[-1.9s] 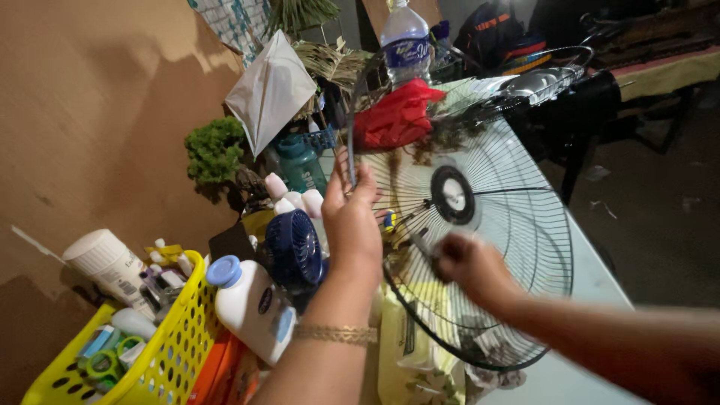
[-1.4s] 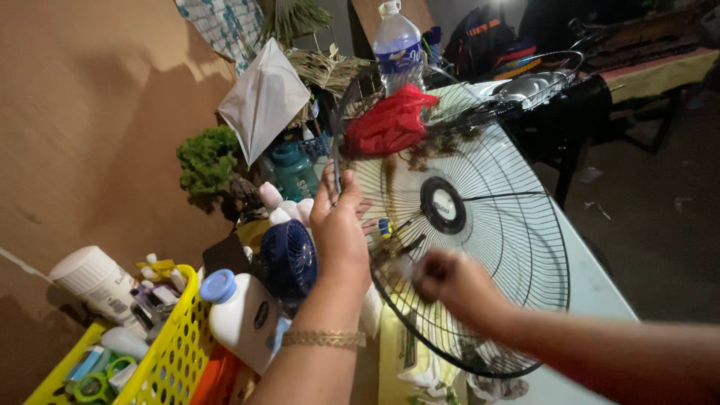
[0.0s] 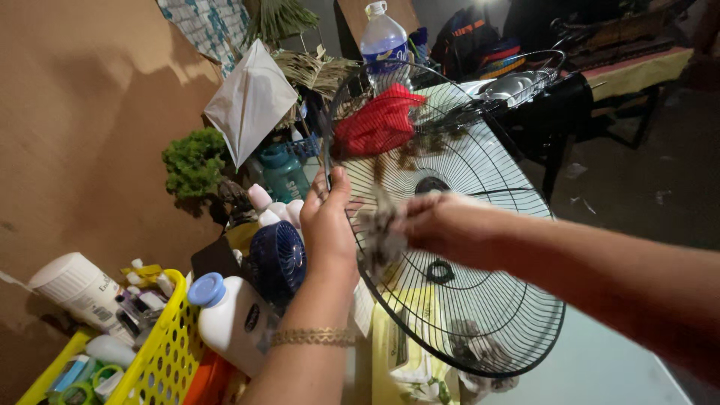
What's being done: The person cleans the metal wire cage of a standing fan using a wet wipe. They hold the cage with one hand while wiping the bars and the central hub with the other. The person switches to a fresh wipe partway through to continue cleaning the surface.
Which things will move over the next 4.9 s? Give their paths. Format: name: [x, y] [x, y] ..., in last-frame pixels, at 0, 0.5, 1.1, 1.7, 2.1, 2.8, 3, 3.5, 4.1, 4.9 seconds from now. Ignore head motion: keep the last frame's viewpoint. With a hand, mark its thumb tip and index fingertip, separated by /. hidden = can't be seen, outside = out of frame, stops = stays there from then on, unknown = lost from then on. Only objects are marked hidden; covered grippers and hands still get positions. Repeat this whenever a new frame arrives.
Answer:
black wire fan cage: [443, 219] [447, 214] [452, 218] [453, 216] [452, 218] [440, 234] [443, 234] [441, 221] [447, 212] [439, 222]
dirty gray wet wipe: [382, 236] [374, 264] [416, 321] [414, 319] [431, 263] [412, 221] [422, 217] [425, 229] [406, 239] [360, 263]
left hand: [340, 172]/[338, 163] [344, 171]/[346, 167] [353, 170]/[352, 167] [352, 169]/[348, 163] [375, 147]/[344, 140] [348, 215]/[350, 219] [352, 217]/[354, 220] [345, 212]/[357, 207] [349, 215]/[360, 210] [336, 221]/[342, 210]
right hand: [403, 225]/[394, 223] [376, 267]/[372, 261] [420, 331]/[415, 329] [424, 321]/[413, 314] [408, 279]/[421, 268] [428, 227]/[420, 222] [446, 226]/[446, 224] [422, 242]/[421, 232] [403, 232]/[402, 234] [349, 269]/[345, 265]

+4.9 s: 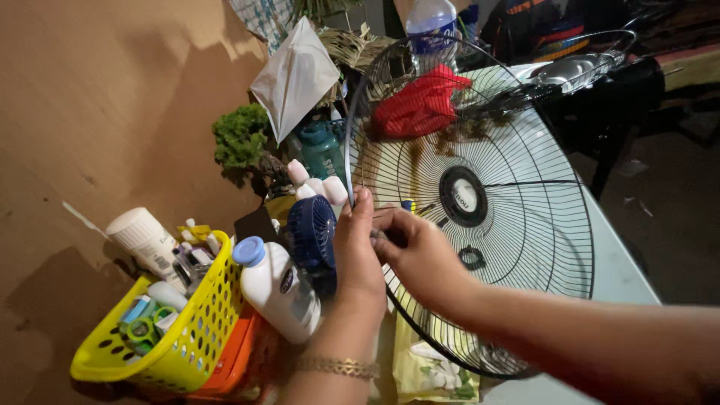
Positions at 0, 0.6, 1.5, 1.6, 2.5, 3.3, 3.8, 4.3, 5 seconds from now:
black wire fan cage: [467, 202] [470, 205] [466, 207] [469, 208] [468, 194] [472, 189] [471, 194] [473, 192] [467, 202]
dirty gray wet wipe: [385, 237] [397, 226] [413, 278] [421, 254] [428, 307] [419, 226] [425, 175] [414, 167] [460, 161]
left hand: [364, 194]/[372, 186] [367, 193]/[377, 186] [364, 192]/[375, 189] [363, 191]/[375, 192] [366, 180]/[374, 179] [373, 170]/[382, 168] [372, 171]/[382, 170] [374, 175]/[379, 176] [368, 169]/[364, 168]
right hand: [374, 242]/[370, 238] [411, 227]/[409, 222] [424, 285]/[422, 284] [432, 254]/[434, 260] [437, 315]/[433, 311] [413, 230]/[411, 226] [414, 184]/[418, 180] [412, 175]/[415, 169] [482, 149]/[458, 157]

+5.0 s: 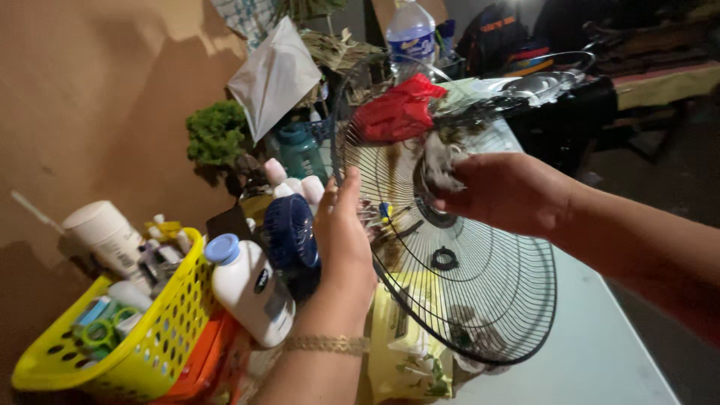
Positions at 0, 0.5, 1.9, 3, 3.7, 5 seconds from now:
black wire fan cage: [444, 208] [495, 189] [442, 196] [454, 208] stops
dirty gray wet wipe: [439, 169] [469, 169] [425, 220] [478, 332] [511, 326] [511, 326]
yellow wet wipes pack: [409, 337] [409, 337] [409, 337] [409, 337] [396, 339] outside
left hand: [351, 171]/[345, 170] [427, 66]/[432, 73] [404, 187]/[431, 200] [400, 270]/[393, 257] [379, 315]/[369, 304] [577, 172]/[601, 131]
right hand: [460, 158]/[437, 164] [455, 190]/[450, 160] [429, 230]/[423, 206] [477, 346]/[468, 310] [438, 341]/[434, 314] [645, 182]/[608, 174]

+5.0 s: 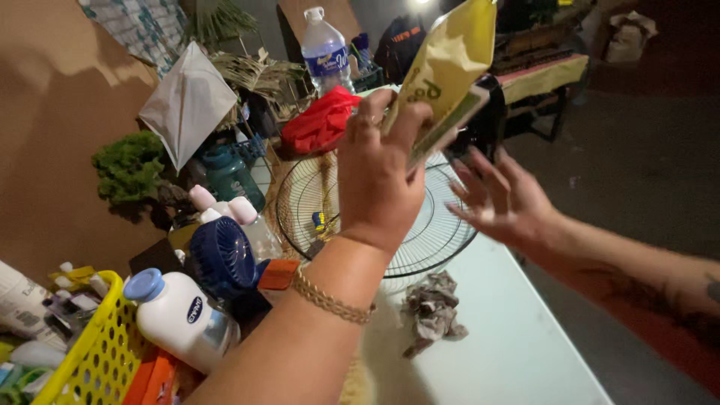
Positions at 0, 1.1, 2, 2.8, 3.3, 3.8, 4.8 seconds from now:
yellow wet wipes pack: [444, 79] [400, 248] [372, 282] [370, 270] [349, 312] [345, 346] [291, 396]
clean white wet wipe: hidden hidden hidden hidden [360, 274] [338, 268] [243, 275]
left hand: [421, 160]/[423, 124] [380, 225]/[378, 218] [364, 266]/[352, 256] [360, 262]/[346, 256] [320, 307]/[313, 296] [304, 339]/[317, 332] [229, 389]/[201, 372]
right hand: [497, 159]/[472, 157] [427, 223]/[420, 216] [394, 278]/[396, 269] [386, 262]/[390, 264] [368, 237]/[372, 247] [362, 218]/[361, 222] [285, 233]/[280, 240]

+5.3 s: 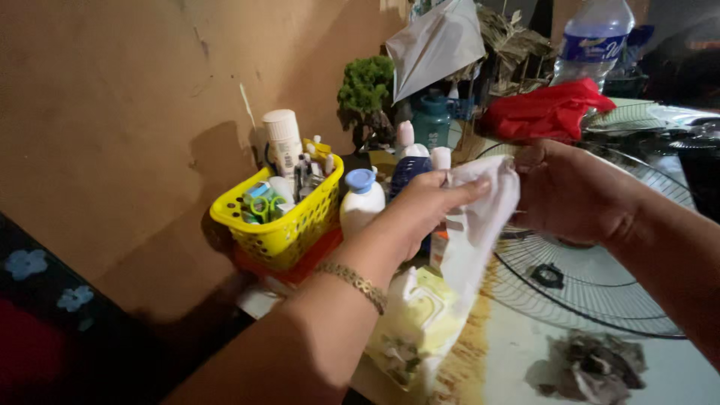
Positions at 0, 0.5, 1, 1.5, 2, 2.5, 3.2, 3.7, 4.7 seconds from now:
black wire fan cage: [585, 231] [585, 231] [585, 231] [585, 231] [585, 231] [594, 233] [660, 230] [676, 265] [652, 241]
clean white wet wipe: [481, 219] [543, 240] [680, 240] [689, 222] outside outside outside [666, 248] [630, 255]
left hand: [485, 185]/[482, 191] [531, 182]/[532, 184] [697, 238]/[648, 219] [603, 210]/[598, 212] [558, 254]/[540, 267] [524, 260]/[527, 270] [564, 211]/[558, 201] [586, 216]/[571, 180] [556, 195]/[556, 173]
right hand: [522, 156]/[509, 168] [586, 182]/[534, 215] outside/[705, 185] outside outside outside outside [626, 245]/[628, 237] [612, 279]/[604, 271]

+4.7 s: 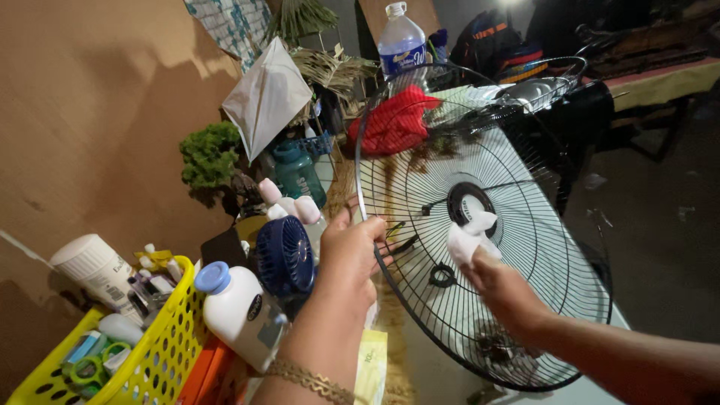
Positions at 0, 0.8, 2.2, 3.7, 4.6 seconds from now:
clean white wet wipe: [471, 239] [475, 211] [449, 213] [454, 216] [445, 229]
left hand: [382, 224]/[376, 201] [374, 210]/[373, 194] [367, 197]/[370, 192] [374, 194]/[366, 185] [373, 194]/[368, 186]
right hand: [468, 268]/[462, 259] [478, 230]/[479, 221] [424, 237]/[423, 217] [439, 238]/[431, 222] [449, 241]/[448, 232]

